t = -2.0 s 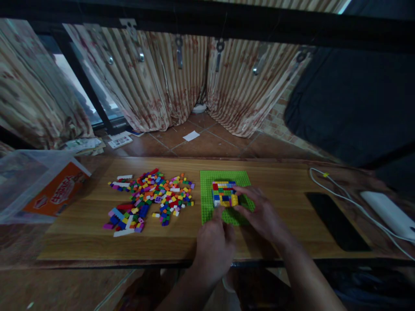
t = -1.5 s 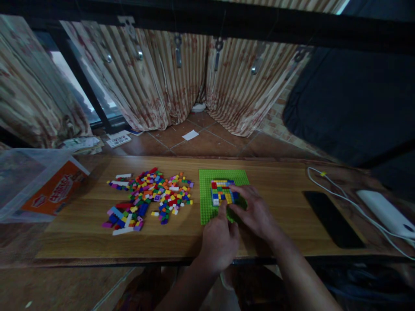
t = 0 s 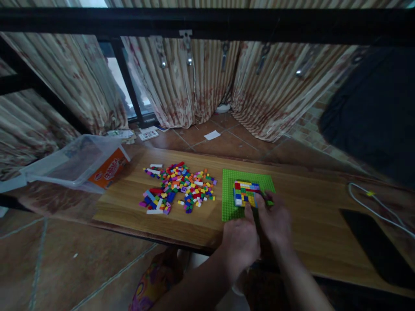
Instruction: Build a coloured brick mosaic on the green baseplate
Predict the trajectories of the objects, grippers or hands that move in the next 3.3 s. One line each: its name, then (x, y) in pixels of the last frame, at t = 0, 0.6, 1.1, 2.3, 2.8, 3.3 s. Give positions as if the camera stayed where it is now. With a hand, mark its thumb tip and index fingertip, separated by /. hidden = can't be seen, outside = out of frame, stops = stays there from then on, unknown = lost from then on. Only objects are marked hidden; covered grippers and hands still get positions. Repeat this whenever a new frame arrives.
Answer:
left hand: (253, 234)/(250, 207) (215, 190)/(218, 185) (185, 189)/(184, 188) (233, 197)/(234, 195) (234, 210)/(240, 194) (238, 214)/(246, 196)
right hand: (259, 195)/(263, 191) (230, 200)/(224, 194) (213, 207)/(206, 192) (251, 196)/(250, 192) (249, 197)/(247, 196) (250, 197)/(246, 194)

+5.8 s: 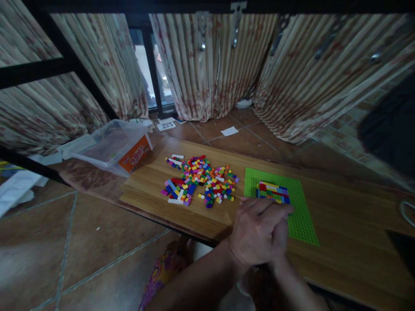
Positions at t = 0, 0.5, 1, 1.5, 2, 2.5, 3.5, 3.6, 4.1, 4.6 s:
light blue brick: hidden hidden hidden hidden hidden (248, 188) (271, 205) stops
left hand: (285, 223)/(297, 213) (263, 202)/(275, 198) (238, 188)/(245, 184) (201, 168)/(208, 159) (203, 169)/(204, 167) (257, 190)/(253, 185) (272, 217)/(278, 209) (273, 219)/(279, 209) (275, 221)/(276, 208) (275, 224)/(277, 211)

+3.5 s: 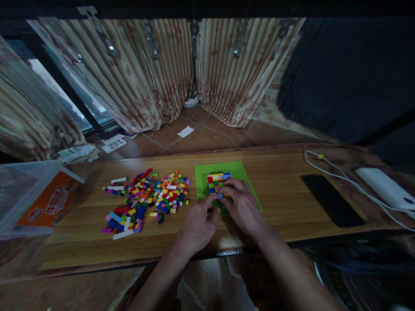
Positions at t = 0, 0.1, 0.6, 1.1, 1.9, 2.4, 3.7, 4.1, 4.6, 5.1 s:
small yellow brick: hidden hidden hidden hidden hidden hidden (181, 191) (212, 190) (217, 196) (217, 195)
left hand: (219, 209)/(224, 198) (220, 210)/(225, 198) (223, 210)/(224, 197) (224, 213)/(226, 199) (146, 179)/(150, 178) (152, 190)/(158, 186) (184, 193)/(185, 192) (200, 197)/(201, 199) (208, 201)/(211, 203) (210, 204)/(214, 206)
right hand: (223, 197)/(217, 194) (225, 197)/(218, 193) (229, 188)/(228, 180) (222, 189)/(230, 177) (212, 193)/(207, 191) (192, 208)/(184, 199) (192, 203)/(187, 192) (215, 195)/(211, 189) (218, 199)/(214, 194) (218, 198)/(215, 192)

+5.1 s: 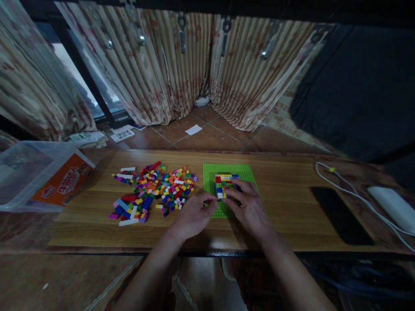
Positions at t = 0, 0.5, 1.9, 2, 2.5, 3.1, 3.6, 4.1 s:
left hand: (218, 203)/(221, 206) (217, 204)/(220, 205) (218, 205)/(220, 205) (218, 205)/(220, 204) (219, 202)/(216, 180) (226, 203)/(222, 172) (227, 208)/(223, 176) (220, 211)/(211, 181)
right hand: (225, 199)/(223, 192) (227, 199)/(222, 193) (224, 190)/(237, 177) (224, 189)/(237, 178) (248, 177)/(245, 174) (249, 177)/(240, 174) (245, 180)/(239, 178) unknown

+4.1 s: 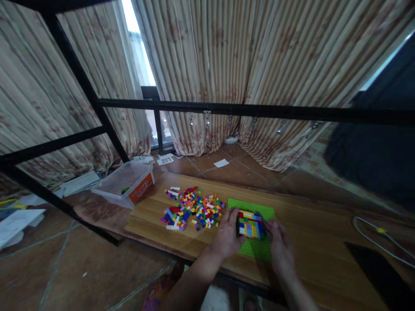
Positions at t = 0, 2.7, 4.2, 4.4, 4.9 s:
left hand: (244, 238)/(238, 209) (212, 243)/(215, 237) (176, 199)/(172, 190) (174, 186)/(176, 183) (182, 189)/(186, 188)

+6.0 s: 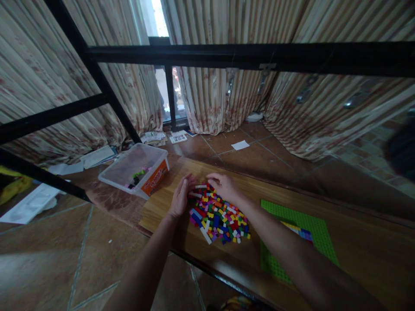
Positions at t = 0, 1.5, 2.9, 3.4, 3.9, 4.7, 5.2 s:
long white brick: (201, 187) (262, 303) hidden outside outside (244, 247) (248, 250)
left hand: (185, 180)/(191, 175) (258, 303)/(250, 298) (226, 221)/(230, 220) (206, 237)/(209, 228) (211, 229)/(210, 222) (209, 242)/(207, 227) (207, 245)/(211, 241)
right hand: (208, 181)/(204, 180) (267, 293)/(255, 288) unknown

